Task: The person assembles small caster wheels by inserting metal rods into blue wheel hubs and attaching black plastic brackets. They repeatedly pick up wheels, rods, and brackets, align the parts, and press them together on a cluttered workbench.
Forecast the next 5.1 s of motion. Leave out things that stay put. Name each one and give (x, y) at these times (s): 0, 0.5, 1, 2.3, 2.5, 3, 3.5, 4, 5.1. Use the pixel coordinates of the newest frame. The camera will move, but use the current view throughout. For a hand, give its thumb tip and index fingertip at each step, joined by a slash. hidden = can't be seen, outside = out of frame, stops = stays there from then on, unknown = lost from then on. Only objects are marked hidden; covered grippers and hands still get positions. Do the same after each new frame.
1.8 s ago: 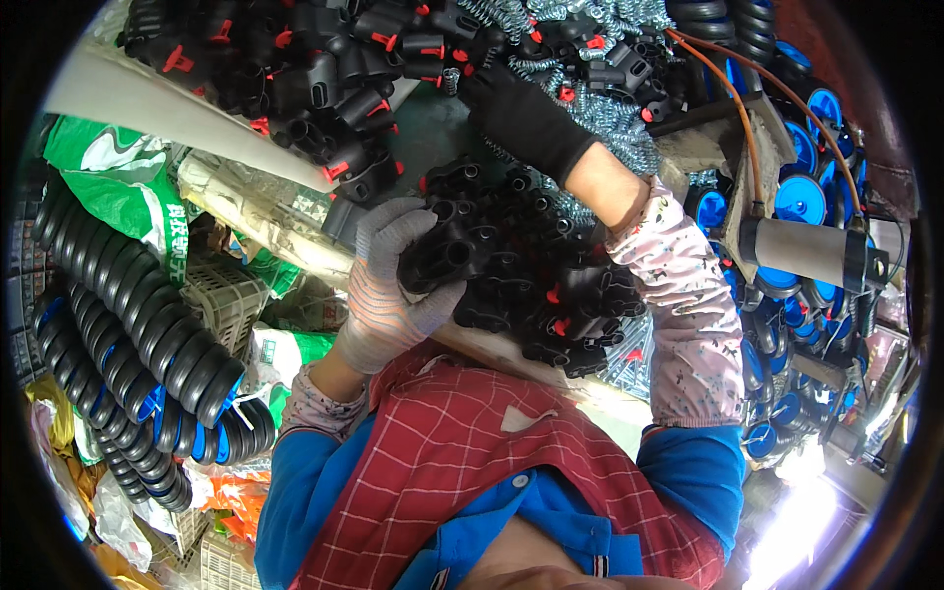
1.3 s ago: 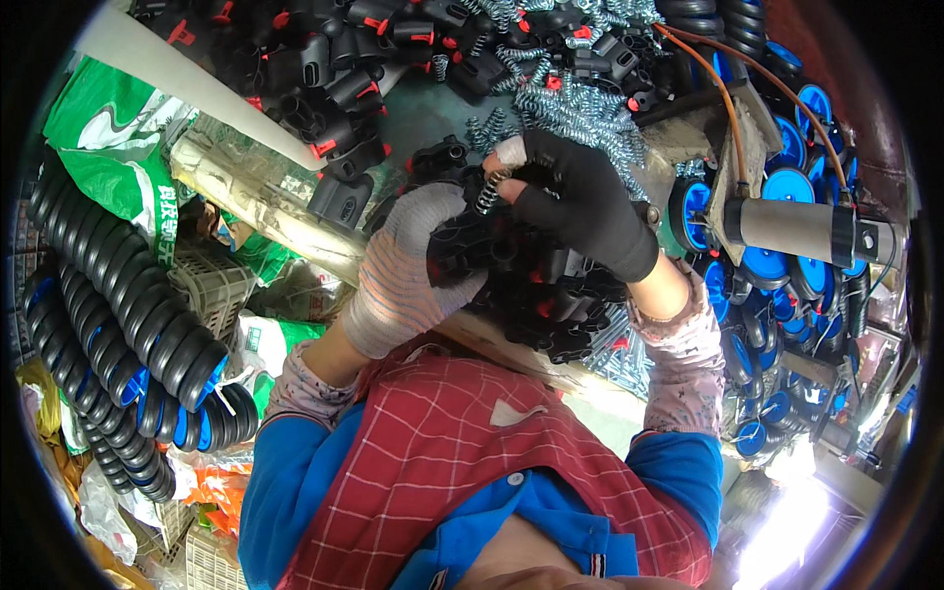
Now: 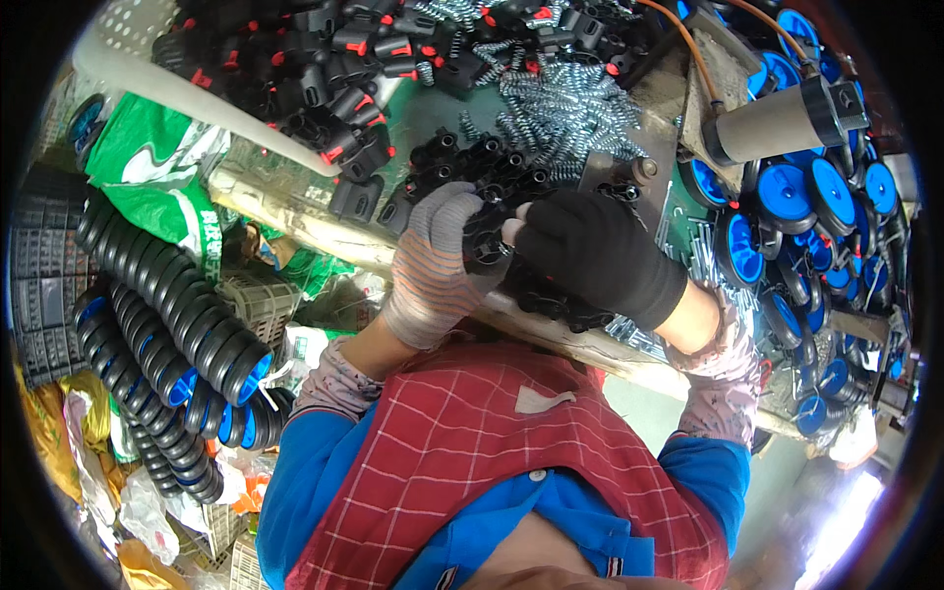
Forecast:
bunch of black plastic brackets: (487, 239) (502, 227) (456, 182) hidden hidden hidden hidden hidden hidden
bunch of black plastic brackets: hidden hidden hidden (522, 123) (545, 173) (532, 264) (543, 296) (521, 288) (522, 287)
left hand: (499, 250)/(474, 196) (510, 258)/(491, 189) (506, 28)/outside (496, 100)/(536, 75) (537, 253)/(550, 119) (552, 278)/(523, 201) (540, 308)/(549, 249) (529, 322)/(521, 243) (533, 318)/(513, 236)
right hand: (533, 254)/(518, 234) (606, 228)/(606, 206) (573, 130)/(565, 100) (575, 142)/(528, 130) (598, 161)/(538, 148) (595, 270)/(554, 224) (592, 298)/(582, 262) (551, 267)/(515, 230) (596, 158)/(592, 126)

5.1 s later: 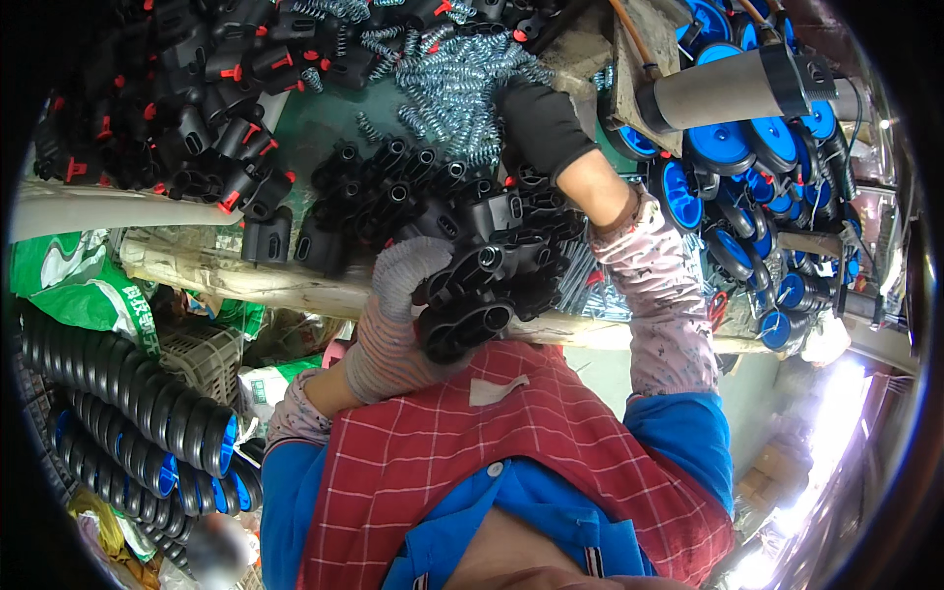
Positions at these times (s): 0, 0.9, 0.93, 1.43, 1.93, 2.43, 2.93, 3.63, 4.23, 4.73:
bunch of black plastic brackets: (463, 302) (500, 258) (501, 257) (313, 134) (284, 150) hidden hidden hidden hidden hidden
bunch of black plastic brackets: hidden hidden hidden hidden hidden hidden hidden (506, 0) (501, 193) (528, 267)
handful of metal coil springs: hidden (570, 245) (557, 246) (594, 207) (567, 209) (575, 205) (572, 205) (573, 205) (560, 206) (584, 237)
left hand: (481, 327)/(442, 254) (488, 272)/(476, 219) (490, 275)/(476, 222) (346, 160)/(302, 102) (305, 149)/(291, 135) (471, 5)/outside (446, 8)/outside (486, 15)/outside (498, 201)/(499, 111) (509, 289)/(531, 210)
right hand: (511, 131)/(502, 98) (561, 258)/(584, 229) (555, 259)/(577, 233) (586, 217)/(604, 199) (563, 219)/(577, 199) (573, 216)/(589, 196) (566, 216)/(581, 194) (572, 216)/(586, 196) (570, 223)/(579, 192) (600, 245)/(611, 203)

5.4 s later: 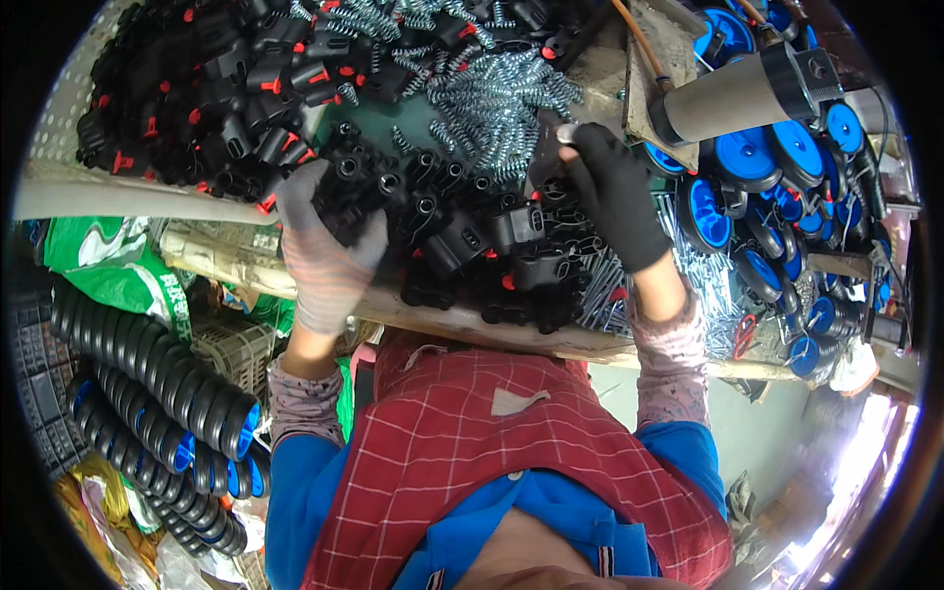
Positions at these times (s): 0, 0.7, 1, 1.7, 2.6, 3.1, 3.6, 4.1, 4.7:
black plastic bracket: hidden hidden hidden hidden hidden hidden hidden (521, 131) (536, 194)
handful of metal coil springs: hidden hidden hidden (530, 141) (598, 213) (604, 216) (601, 219) (606, 212) (642, 233)
left hand: (387, 220)/(334, 165) (348, 201)/(326, 162) (432, 121)/(438, 95) (535, 150)/(521, 137) (457, 37)/(467, 5) (545, 10)/outside (532, 13)/(526, 1) (509, 135)/(509, 91) (542, 213)/(531, 174)
right hand: (564, 153)/(566, 135) (503, 114)/(503, 86) (513, 106)/(503, 75) (525, 168)/(536, 161) (595, 218)/(593, 208) (602, 219)/(601, 207) (599, 225)/(598, 212) (606, 227)/(616, 195) (612, 255)/(635, 222)

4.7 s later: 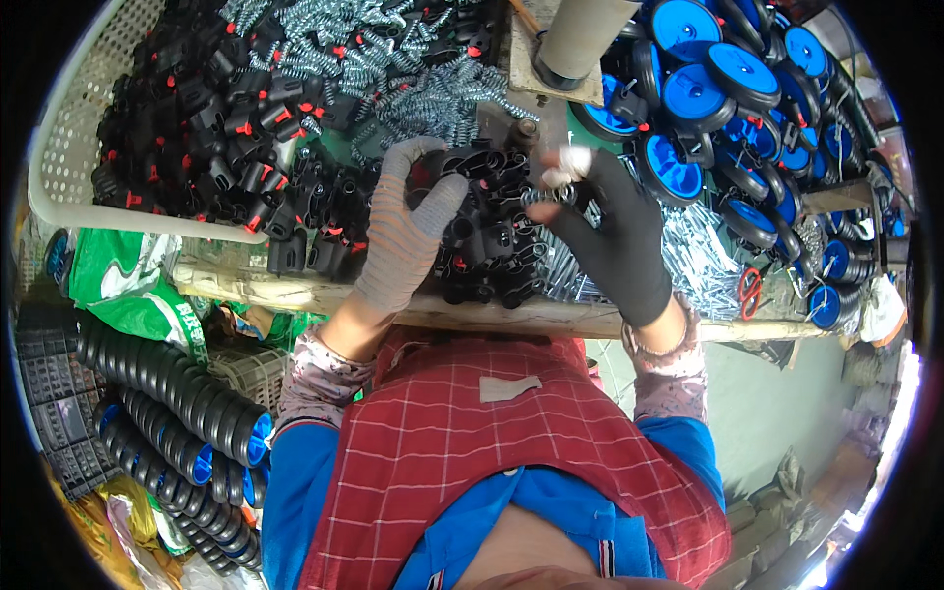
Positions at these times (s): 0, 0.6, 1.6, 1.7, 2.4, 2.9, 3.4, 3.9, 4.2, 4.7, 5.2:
red-handled scissors: (749, 291) (749, 291) (749, 291) (749, 291) (749, 318) (692, 247) (682, 245) (673, 238) (671, 239) (471, 161) outside
black plastic bracket: (454, 170) (445, 255) hidden hidden hidden hidden hidden hidden hidden hidden hidden
left hand: (462, 184)/(448, 154) (451, 275)/(427, 230) (418, 139)/(442, 119) (417, 140)/(443, 120) outside outside outside outside unknown
right hand: (533, 207)/(541, 167) (490, 331)/(468, 307) (694, 239)/(700, 228) (744, 258)/(749, 251) (747, 306)/(764, 305) (682, 241)/(691, 247) (674, 235)/(680, 244) (667, 231)/(670, 230) (661, 228)/(675, 211) (484, 175)/(433, 153) outside

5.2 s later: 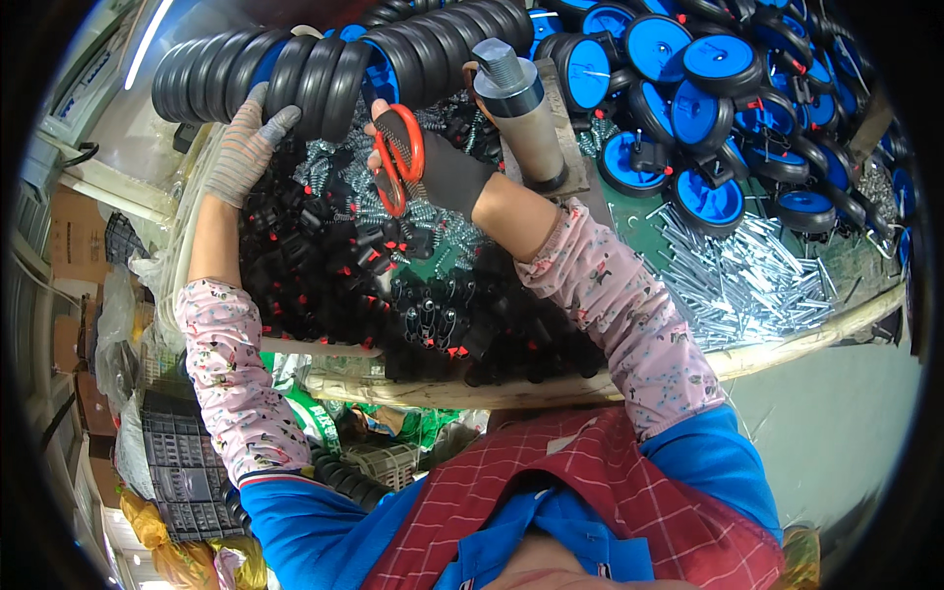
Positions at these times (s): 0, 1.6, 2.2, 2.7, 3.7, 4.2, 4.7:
red-handled scissors: (395, 152) (786, 314) (783, 313) (783, 312) (685, 275) (640, 320) (637, 303)
string of black and blue wheels: (336, 86) (410, 177) (432, 178) stops
string of black and blue wheels: (259, 528) (259, 528) (259, 528) (259, 528) (259, 528) (279, 565) (289, 564)
white plastic tie strip: hidden (321, 20) (342, 2) outside hidden hidden hidden
left hand: (299, 107)/(269, 83) (333, 62)/(333, 62) (444, 14)/(428, 16) outside (489, 547)/(485, 537) (331, 538)/(309, 531) (283, 548)/(271, 533)
right hand: (380, 111)/(366, 145) (791, 311)/(794, 289) (793, 310)/(795, 287) (791, 310)/(796, 286) (676, 265)/(660, 217) (631, 292)/(623, 264) (637, 286)/(622, 244)

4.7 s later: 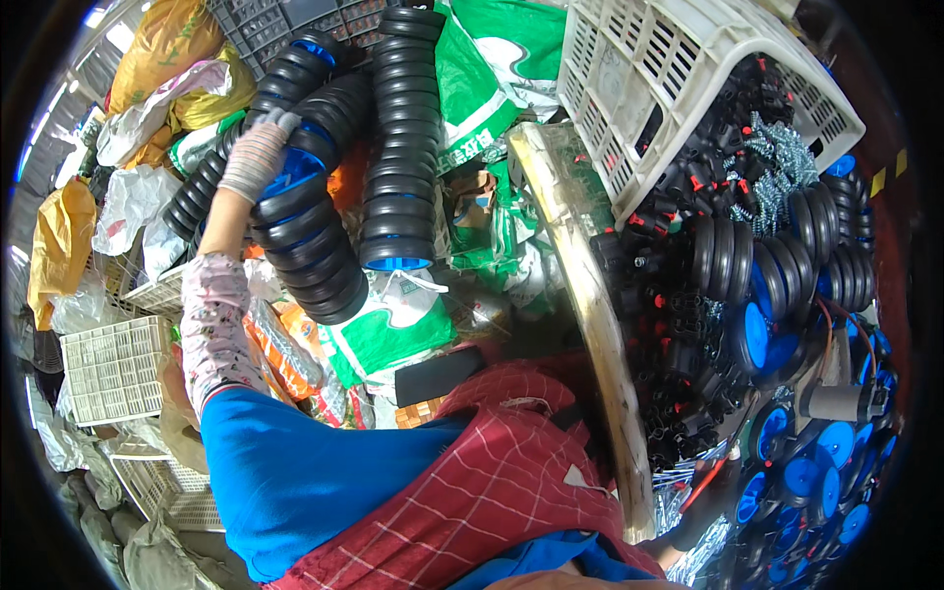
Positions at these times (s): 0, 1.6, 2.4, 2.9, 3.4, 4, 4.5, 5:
red-handled scissors: (708, 475) (910, 235) (899, 327) outside outside stops
string of black and blue wheels: (286, 177) (881, 193) (867, 198) (849, 228) (782, 169) (807, 160) (786, 166) (803, 188)
left hand: (276, 141)/(292, 119) (877, 145)/(891, 163) (880, 164)/(886, 172) (823, 195)/(836, 169) (729, 175)/(722, 140) (757, 151)/(764, 145) (716, 156)/(736, 136) (748, 145)/(746, 120)

